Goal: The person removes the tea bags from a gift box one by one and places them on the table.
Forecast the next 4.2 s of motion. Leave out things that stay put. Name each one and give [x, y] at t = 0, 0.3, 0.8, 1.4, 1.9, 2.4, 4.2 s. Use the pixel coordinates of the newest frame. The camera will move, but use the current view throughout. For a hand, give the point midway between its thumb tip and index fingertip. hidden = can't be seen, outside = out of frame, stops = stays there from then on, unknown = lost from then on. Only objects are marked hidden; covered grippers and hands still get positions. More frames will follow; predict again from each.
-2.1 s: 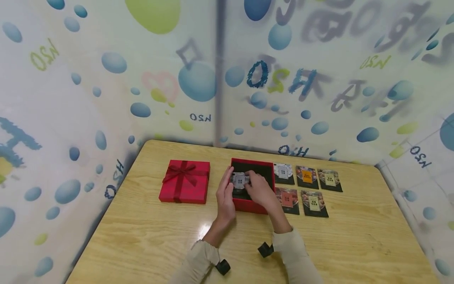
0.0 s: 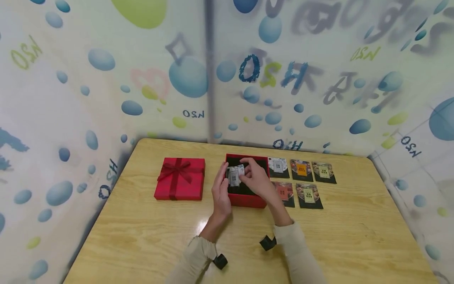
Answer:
white and black tea bag: [236, 177] [239, 174] [244, 173] [258, 172] [276, 175] [297, 174] hidden
right hand: [236, 169] [241, 164] [247, 160] [263, 160] [281, 165] [303, 164] [329, 164]

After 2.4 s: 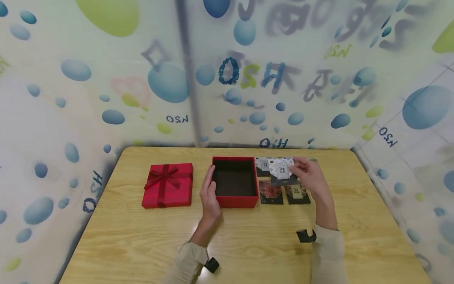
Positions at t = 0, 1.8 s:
right hand: [288, 161] [312, 160]

